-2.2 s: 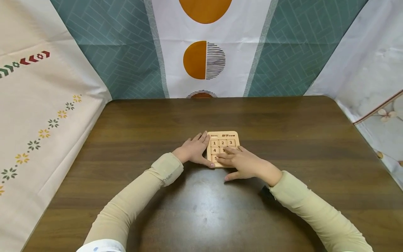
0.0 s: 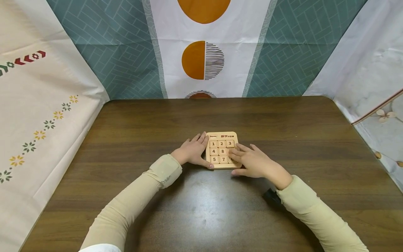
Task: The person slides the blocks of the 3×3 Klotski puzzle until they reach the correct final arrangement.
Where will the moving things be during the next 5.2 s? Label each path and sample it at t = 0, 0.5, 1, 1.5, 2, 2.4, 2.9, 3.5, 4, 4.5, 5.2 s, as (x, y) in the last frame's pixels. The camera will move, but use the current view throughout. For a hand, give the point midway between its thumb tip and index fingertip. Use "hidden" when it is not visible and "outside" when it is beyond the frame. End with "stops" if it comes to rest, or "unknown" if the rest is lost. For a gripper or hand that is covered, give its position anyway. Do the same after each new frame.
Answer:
wooden number 5 tile: (214, 160) (214, 160) (214, 160) (214, 160) (214, 160) (219, 159) (223, 159) stops
wooden number 6 tile: (232, 159) (231, 154) (231, 151) stops
wooden number 8 tile: (222, 151) (222, 151) (222, 151) (222, 151) (222, 151) (222, 151) (222, 151) hidden hidden (217, 151) (214, 151)
right hand: (228, 164) (231, 163) (228, 163) (231, 169) (222, 170) (221, 172) (222, 167) (214, 169) unknown

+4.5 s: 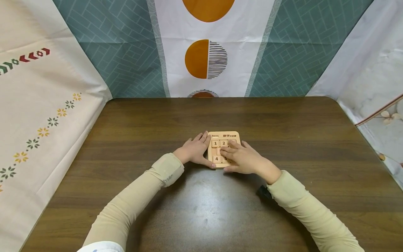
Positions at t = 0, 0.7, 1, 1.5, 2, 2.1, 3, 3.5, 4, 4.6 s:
wooden number 4 tile: (217, 159) (217, 159) (217, 159) (217, 158) (224, 158) (225, 158) hidden hidden (225, 159) (225, 156)
wooden number 5 tile: (225, 159) (226, 158) (225, 155) (224, 150) (224, 150) (224, 150) (224, 150) (224, 150) (224, 151) (220, 151)
wooden number 8 tile: (220, 151) (216, 151) (216, 151) (216, 151) (216, 151) (216, 151) (216, 154) (217, 159) stops
right hand: (220, 161) (224, 167) (224, 166) (220, 167) (223, 170) (224, 170) (215, 167) (216, 173) (222, 162) unknown

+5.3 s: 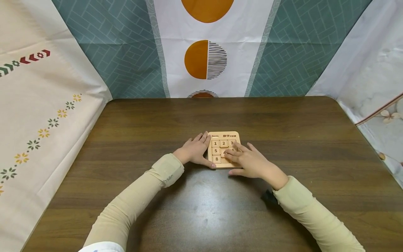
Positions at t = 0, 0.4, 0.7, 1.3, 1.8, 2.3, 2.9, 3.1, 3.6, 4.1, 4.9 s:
wooden number 4 tile: (225, 153) (225, 150) (225, 150) (225, 150) (225, 150) (225, 150) (224, 151) (225, 151) (229, 151) (233, 151) (233, 151)
wooden number 6 tile: (233, 150) (233, 150) (233, 150) (233, 150) (233, 153) (235, 159) stops
wooden number 7 tile: hidden (234, 158) (234, 159) (226, 158) (225, 159) (225, 159) (225, 159) (225, 159) (225, 159) (225, 159) (224, 151)
right hand: (224, 164) (228, 163) (235, 167) (227, 168) (232, 164) (233, 171) (226, 162) unknown

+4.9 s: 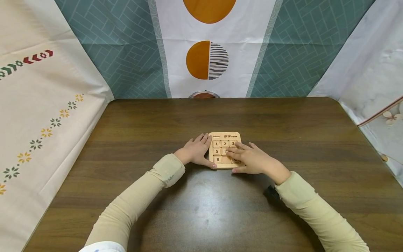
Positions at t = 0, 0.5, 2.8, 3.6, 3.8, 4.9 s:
wooden number 4 tile: (234, 151) (234, 151) (234, 151) (234, 151) (234, 151) (225, 151)
wooden number 7 tile: (225, 152) (226, 151) (223, 151) (217, 151) stops
wooden number 8 tile: (218, 160) (219, 159) (227, 159) stops
right hand: (227, 163) (221, 171) (224, 162) (226, 170) (231, 163) (234, 169)

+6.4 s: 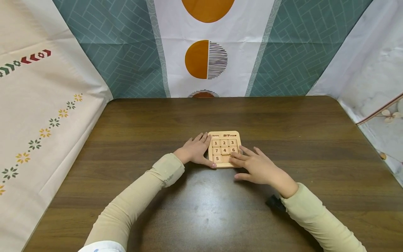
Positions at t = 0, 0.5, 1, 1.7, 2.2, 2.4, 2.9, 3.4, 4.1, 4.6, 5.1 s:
wooden number 4 tile: (225, 150) (225, 150) (225, 150) (225, 150) (225, 150) (225, 151) (217, 151) stops
wooden number 5 tile: (217, 158) (223, 158) (226, 159) (226, 159) (226, 159) (226, 159) (226, 158) (226, 158) (226, 153) stops
wooden number 7 tile: (217, 150) (217, 150) (217, 150) (217, 156) stops
right hand: (230, 169) (220, 171) (224, 169) (214, 167) (222, 163) (226, 160) (218, 162) (222, 167) (226, 166) (228, 164) (235, 169)

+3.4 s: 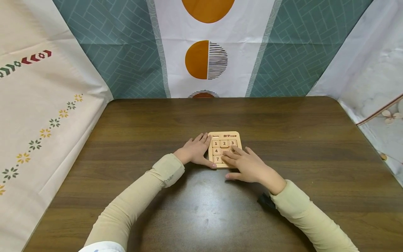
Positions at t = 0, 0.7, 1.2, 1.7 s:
right hand: (222, 167) (226, 167) (228, 165) (235, 170)

